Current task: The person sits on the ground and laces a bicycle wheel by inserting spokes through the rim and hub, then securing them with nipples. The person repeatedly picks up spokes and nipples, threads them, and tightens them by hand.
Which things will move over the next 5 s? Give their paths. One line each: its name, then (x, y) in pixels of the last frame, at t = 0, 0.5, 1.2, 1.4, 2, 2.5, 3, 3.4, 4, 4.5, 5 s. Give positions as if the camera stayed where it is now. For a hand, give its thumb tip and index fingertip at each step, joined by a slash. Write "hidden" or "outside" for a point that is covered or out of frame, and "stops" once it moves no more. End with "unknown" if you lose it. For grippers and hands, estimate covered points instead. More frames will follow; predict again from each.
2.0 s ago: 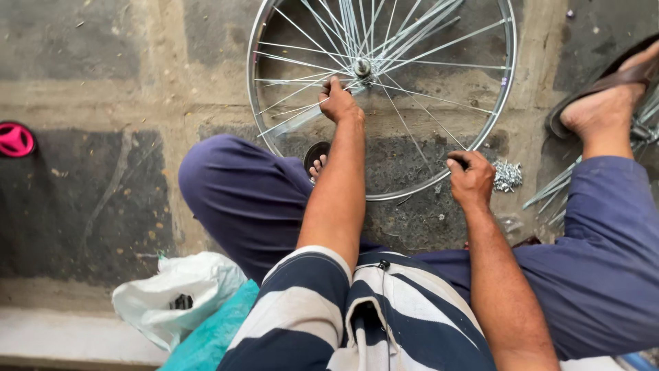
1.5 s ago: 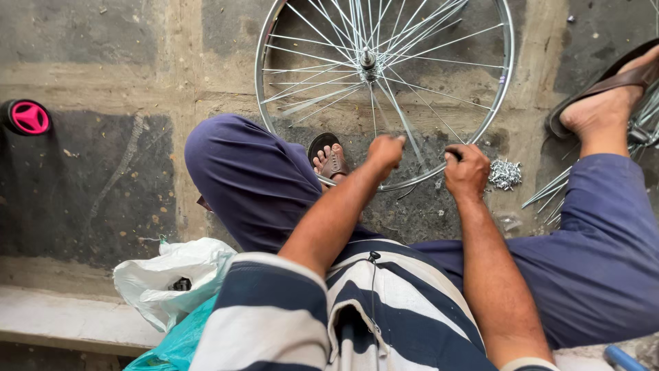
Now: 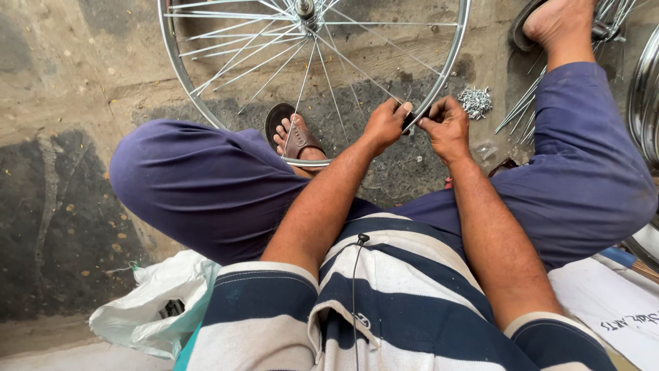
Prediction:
silver spoked bicycle wheel: (308, 14) (309, 9) (309, 14) (317, 13) (325, 4) (326, 6) (324, 10) (320, 4) (327, 8) (338, 4) (338, 4)
small black hand tool: (408, 121) (406, 119) (399, 110) (404, 109) (408, 107) (411, 107) (409, 109) (408, 105) (424, 90) hidden hidden
left hand: (409, 103)/(407, 112) (408, 102)/(408, 110) (410, 107)/(401, 113) (419, 107)/(413, 109) (423, 108)/(415, 108) (427, 104)/(417, 108) (422, 103)/(411, 111) (424, 103)/(415, 108) (442, 92)/(427, 94) (448, 90)/(449, 85) (448, 97)/(454, 86)
right hand: (420, 119)/(432, 113) (419, 118)/(433, 114) (417, 119)/(417, 114) (420, 120)/(420, 113) (473, 109)/(479, 103) (459, 114)/(457, 111) (475, 100)/(477, 94) (483, 91)/(482, 90) (488, 63)/(485, 63) (471, 90)/(470, 89) (450, 99)/(452, 93)

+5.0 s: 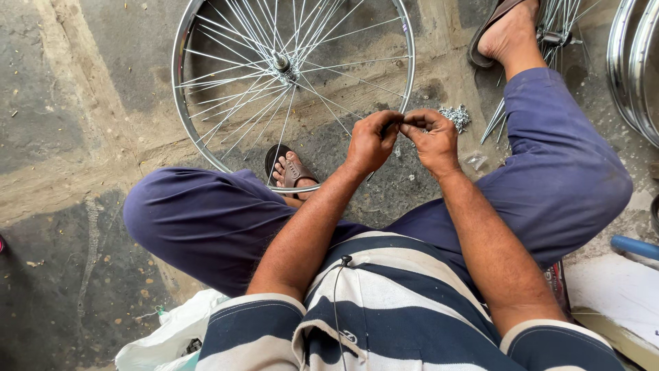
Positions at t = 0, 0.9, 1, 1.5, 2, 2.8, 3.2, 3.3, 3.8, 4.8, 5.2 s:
silver spoked bicycle wheel: (285, 66) (267, 70) (264, 72) (270, 76) (260, 75) (259, 76) (259, 73) (261, 73) (262, 76) (260, 76) (246, 69)
small black hand tool: hidden (364, 134) (365, 134) (369, 134) (393, 142) (391, 144) (392, 143) (393, 143) (393, 144) (392, 146) (381, 142)
left hand: (398, 124)/(400, 114) (367, 133)/(359, 127) (368, 133)/(360, 127) (372, 134)/(365, 129) (376, 148)/(376, 132) (383, 143)/(381, 131) (382, 142)/(382, 127) (382, 140)/(382, 128) (386, 144)/(384, 128) (381, 131)/(374, 123) (266, 124)/(258, 119)
right hand: (402, 126)/(403, 120) (383, 153)/(386, 146) (382, 151)/(390, 144) (383, 147)/(393, 144) (387, 146)/(384, 138) (379, 150)/(380, 144) (380, 149)/(380, 143) (380, 150)/(381, 143) (380, 151)/(381, 143) (379, 149)/(381, 147) (367, 148)/(368, 143)

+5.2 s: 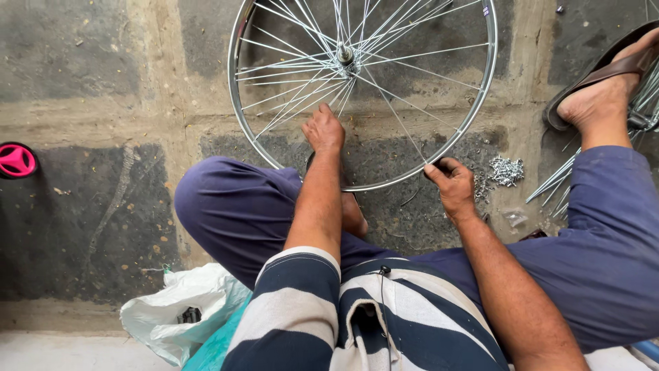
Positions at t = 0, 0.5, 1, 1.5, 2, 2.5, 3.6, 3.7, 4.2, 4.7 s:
silver spoked bicycle wheel: (350, 58) (346, 54) (353, 55) (353, 51) (351, 51) (349, 58) (368, 51) stops
small black hand tool: (443, 167) (441, 161) hidden hidden hidden hidden (413, 161) (426, 159) (441, 155) (442, 153)
left hand: (331, 116)/(325, 109) (402, 121)/(386, 116) (318, 87)/(320, 89) (359, 87)/(360, 91) (307, 66)/(307, 65) (375, 119)/(373, 127) (424, 149)/(414, 157) (433, 146)/(424, 156) (447, 140)/(442, 150) (447, 137)/(443, 147)
right hand: (428, 168)/(429, 164) (424, 164)/(431, 158) (407, 168)/(415, 150) (394, 180)/(395, 151) (401, 180)/(398, 156) (406, 173)/(403, 149) (507, 148)/(510, 141) (505, 159)/(509, 153) (478, 179)/(482, 178) (495, 167)/(497, 161)

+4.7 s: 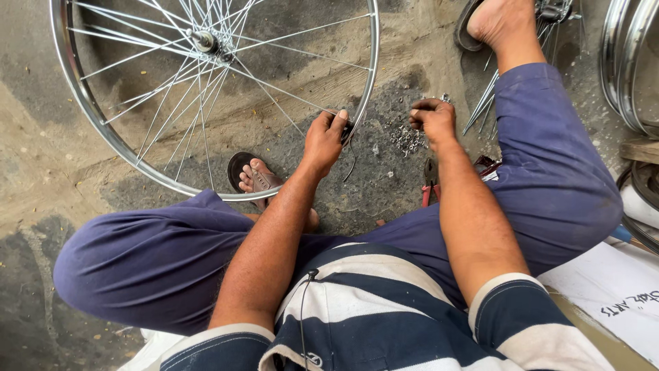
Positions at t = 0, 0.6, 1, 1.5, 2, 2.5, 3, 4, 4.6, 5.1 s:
silver spoked bicycle wheel: (210, 45) (210, 41) (211, 40) (211, 44) (208, 45) (204, 50) (206, 54) (217, 78) (217, 79) (215, 63)
right hand: (415, 111)/(415, 105) (416, 115)/(414, 110) (411, 127)/(411, 123) (415, 106)/(417, 100) (433, 94)/(434, 89) (441, 90)/(446, 90) (427, 79)/(428, 77) (368, 136)/(366, 129) (356, 128)/(373, 121) (357, 125)/(360, 117)

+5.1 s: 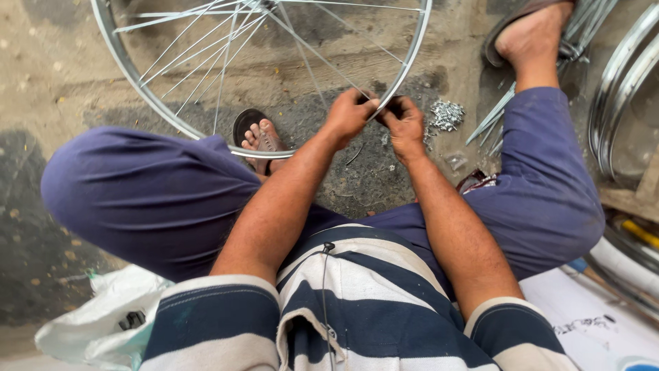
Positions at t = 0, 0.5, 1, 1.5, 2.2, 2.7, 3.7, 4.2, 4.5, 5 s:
silver spoked bicycle wheel: (263, 4) outside outside outside (271, 8) (274, 8) outside outside outside (263, 10)
left hand: (377, 98)/(375, 101) (373, 95)/(360, 105) (384, 97)/(374, 103) (389, 96)/(383, 96) (385, 93)/(372, 99) (386, 94)/(375, 101) (410, 100)/(413, 98) (396, 99)/(400, 94) (389, 92)/(389, 87) (364, 106)/(358, 103)
right hand: (380, 108)/(384, 102) (403, 109)/(408, 102) (458, 131)/(460, 127) (451, 136)/(452, 132) (432, 144)/(436, 140) (434, 146)/(429, 143) (415, 111)/(418, 108) (407, 109)/(409, 102) (405, 103)/(406, 99) (375, 128)/(384, 122)

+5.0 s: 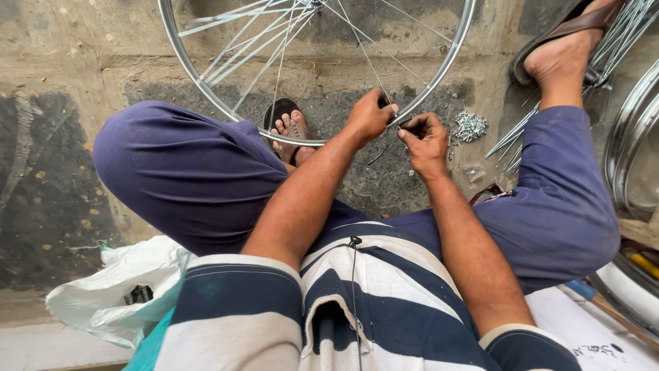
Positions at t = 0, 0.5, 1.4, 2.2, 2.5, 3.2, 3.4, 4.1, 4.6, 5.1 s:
silver spoked bicycle wheel: (314, 4) (306, 12) outside outside outside outside outside outside outside outside
small black hand tool: hidden hidden (407, 124) (409, 123) (412, 122) (411, 119) (411, 120) (412, 119) (422, 109) hidden
left hand: (391, 109)/(385, 107) (395, 105)/(387, 101) (400, 120)/(406, 101) (403, 113)/(407, 98) (407, 110)/(407, 98) (403, 110)/(406, 96) (405, 110)/(407, 97) (406, 110)/(406, 99) (400, 87)/(399, 80) (328, 83)/(318, 77)
right hand: (400, 132)/(410, 127) (404, 121)/(415, 118) (398, 120)/(404, 119) (393, 121)/(408, 110) (394, 119)/(407, 106) (395, 119)/(408, 107) (395, 119)/(409, 105) (397, 117)/(409, 105) (412, 102)/(423, 96) (325, 27)/(320, 31)

